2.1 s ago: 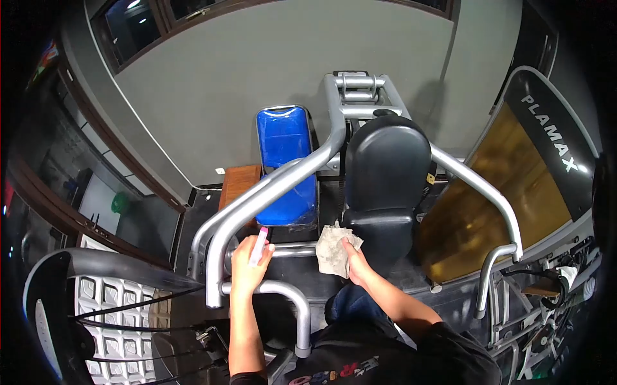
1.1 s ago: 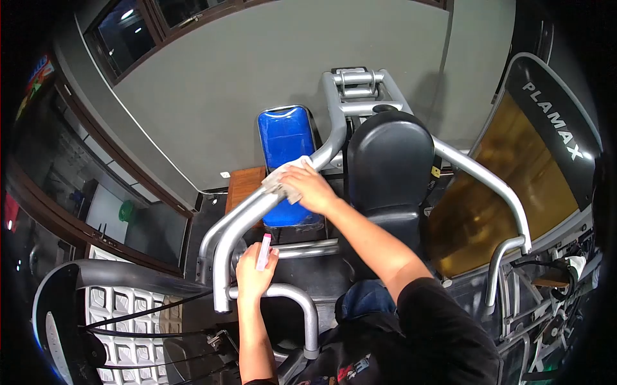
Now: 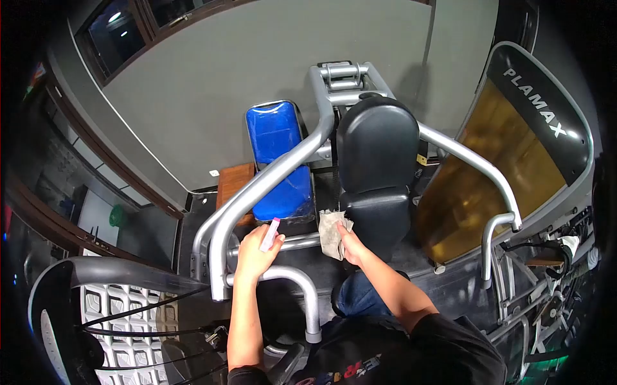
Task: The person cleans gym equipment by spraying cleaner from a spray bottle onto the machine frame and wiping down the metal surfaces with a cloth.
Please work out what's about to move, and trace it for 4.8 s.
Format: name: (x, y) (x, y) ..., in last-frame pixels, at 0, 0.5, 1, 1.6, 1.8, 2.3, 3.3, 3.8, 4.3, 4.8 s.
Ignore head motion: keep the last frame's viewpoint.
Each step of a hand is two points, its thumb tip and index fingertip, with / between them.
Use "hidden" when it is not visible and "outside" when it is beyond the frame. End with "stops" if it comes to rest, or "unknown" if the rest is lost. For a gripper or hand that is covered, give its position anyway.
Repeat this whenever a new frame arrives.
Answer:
clear spray bottle with pink nozzle: (269, 239) (268, 237) (269, 238) (266, 237) (262, 238) (266, 237) (257, 237) (250, 240) (253, 237) (225, 230)
stained beige cleaning cloth: (333, 234) (331, 220) (291, 206) (302, 106) (307, 138) (285, 156) (389, 240) (367, 251) (371, 276) (377, 283)
left hand: (283, 238)/(274, 237) (281, 237)/(272, 236) (278, 235)/(268, 237) (277, 234)/(267, 236) (273, 233)/(263, 235) (276, 234)/(267, 235) (273, 237)/(265, 238) (263, 232)/(255, 228) (261, 228)/(255, 228) (213, 203)/(207, 188)
right hand: (339, 221)/(332, 222) (335, 205)/(329, 206) (294, 198)/(293, 191) (313, 128)/(307, 110) (303, 148)/(294, 138) (289, 171)/(278, 159) (400, 233)/(390, 230) (383, 242)/(368, 236) (382, 270)/(373, 261) (388, 278)/(384, 269)

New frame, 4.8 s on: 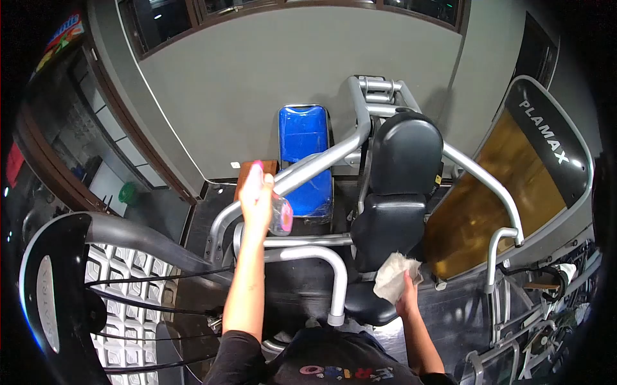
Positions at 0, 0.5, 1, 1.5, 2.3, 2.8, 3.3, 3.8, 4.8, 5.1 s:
clear spray bottle with pink nozzle: (273, 204) (256, 202) (239, 221) (244, 240) (243, 242) (245, 242) (242, 248) (239, 254) (241, 249) (237, 255)
stained beige cleaning cloth: (395, 276) (381, 229) (356, 174) (283, 182) (350, 191) (274, 224) (317, 172) (341, 141) (267, 201) (331, 216)
left hand: (269, 176)/(261, 163) (267, 201)/(260, 197) (253, 214)/(247, 211) (253, 235)/(242, 238) (252, 238)/(242, 241) (252, 238)/(242, 242) (250, 244)/(240, 247) (247, 250)/(238, 254) (249, 245)/(239, 248) (245, 250)/(235, 253)
right hand: (407, 271)/(402, 265) (390, 221)/(388, 216) (364, 163)/(361, 159) (289, 188)/(278, 182) (357, 184)/(354, 179) (278, 218)/(271, 210) (315, 169)/(312, 170) (338, 147)/(341, 139) (273, 203)/(264, 195) (336, 206)/(330, 204)

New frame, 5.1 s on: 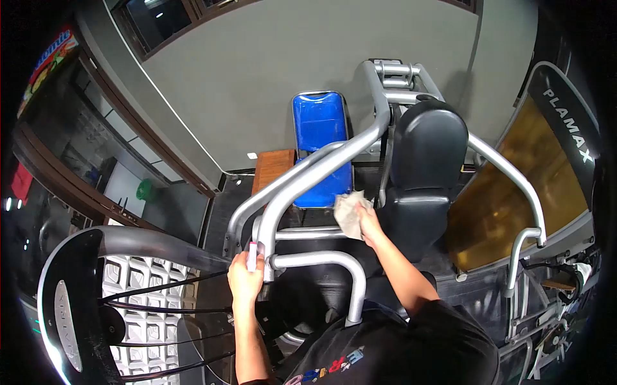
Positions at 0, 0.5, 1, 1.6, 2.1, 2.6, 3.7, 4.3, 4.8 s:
clear spray bottle with pink nozzle: (252, 261) (262, 244) (257, 245) (261, 293) (272, 309) (274, 288) (264, 296) stops
stained beige cleaning cloth: (350, 214) (367, 223) (374, 225) (372, 189) (333, 158) (267, 209) (274, 234) (246, 246) (362, 104)
left hand: (260, 256)/(250, 258) (273, 240)/(260, 246) (270, 240)/(258, 244) (257, 260)/(252, 250) (269, 284)/(263, 274) (277, 261)/(280, 250) (278, 281)/(285, 271) (279, 279)/(284, 268) (278, 276)/(282, 267)
right hand: (355, 203)/(349, 201) (372, 214)/(366, 211) (380, 215)/(373, 213) (382, 174)/(373, 171) (332, 168)/(321, 154) (269, 231)/(258, 231) (273, 233)/(260, 226) (258, 244)/(244, 240) (364, 112)/(365, 107)

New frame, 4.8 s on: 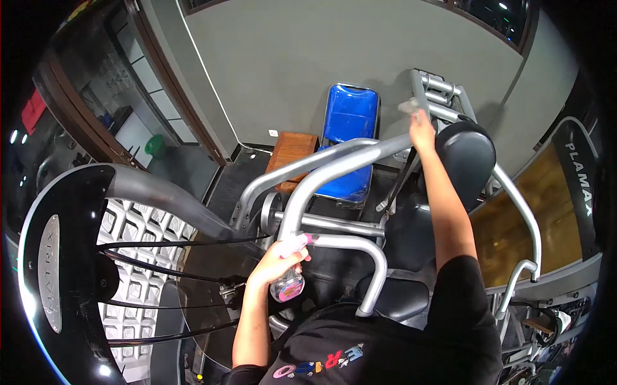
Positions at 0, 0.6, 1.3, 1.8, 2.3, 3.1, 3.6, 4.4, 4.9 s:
clear spray bottle with pink nozzle: (288, 270) (291, 271) (259, 275) (263, 287) (264, 299) (277, 299) (283, 314) (276, 320) (273, 327)
stained beige cleaning cloth: (412, 108) (279, 167) (317, 152) (315, 154) (302, 163) (271, 226) (280, 214) (269, 274) (273, 260)
left hand: (307, 253)/(310, 244) (302, 251)/(303, 245) (272, 261)/(264, 273) (274, 274)/(266, 285) (277, 291)/(271, 296) (290, 294)/(286, 296) (297, 311)/(292, 311) (293, 316)/(289, 316) (280, 316)/(281, 313)
right hand: (413, 116)/(414, 111) (290, 170)/(285, 162) (326, 146)/(323, 141) (324, 149)/(319, 145) (310, 166)/(306, 155) (281, 234)/(273, 236) (284, 223)/(274, 219) (282, 266)/(267, 265) (292, 257)/(272, 252)

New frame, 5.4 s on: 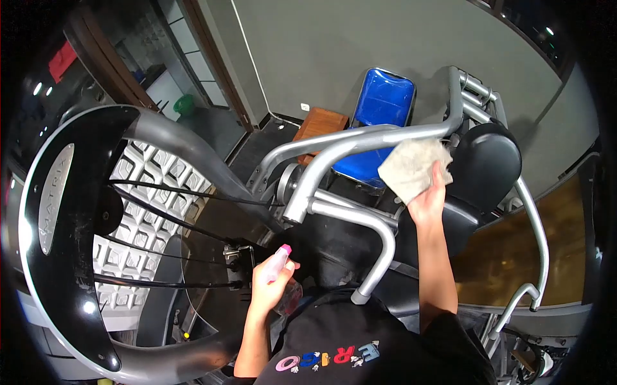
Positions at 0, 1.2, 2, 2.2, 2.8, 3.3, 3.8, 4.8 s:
clear spray bottle with pink nozzle: (282, 279) (301, 277) (297, 279) (295, 280) (305, 283) (305, 278) (309, 271) (325, 265)
stained beige cleaning cloth: (413, 168) (318, 215) (323, 212) (307, 207) (324, 211) (313, 209) (396, 192) (435, 232)
left hand: (291, 266)/(292, 256) (314, 271)/(311, 275) (310, 278)/(306, 279) (309, 278)/(305, 279) (320, 284)/(315, 282) (320, 277)/(314, 277) (324, 263)/(319, 265) (340, 264)/(330, 267)
right hand: (440, 161)/(420, 150) (332, 252)/(318, 223) (319, 223)/(320, 220) (323, 218)/(328, 203) (319, 219)/(319, 223) (326, 213)/(326, 200) (429, 172)/(393, 155) (471, 224)/(437, 197)

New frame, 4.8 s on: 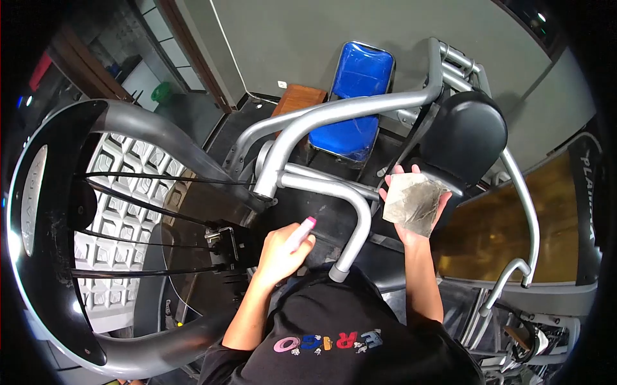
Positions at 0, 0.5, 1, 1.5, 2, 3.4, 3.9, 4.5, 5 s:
clear spray bottle with pink nozzle: (296, 241) (308, 248) (312, 265) (307, 271) (314, 280) (280, 270) (282, 279) (293, 268) (316, 255)
stained beige cleaning cloth: (414, 202) (418, 210) (328, 199) (325, 197) (315, 189) (413, 196) (368, 242) (346, 257) (355, 253)
left hand: (311, 239)/(302, 242) (325, 248)/(319, 248) (326, 266)/(320, 264) (322, 276)/(316, 273) (330, 287)/(324, 282) (297, 273)/(294, 269) (296, 276)/(297, 268) (313, 268)/(314, 262) (332, 269)/(325, 258)
right hand: (453, 194)/(414, 165) (457, 201)/(421, 173) (327, 220)/(321, 177) (326, 206)/(328, 188) (329, 198)/(326, 180) (453, 193)/(417, 160) (391, 217)/(356, 191) (401, 238)/(350, 216) (365, 269)/(390, 220)

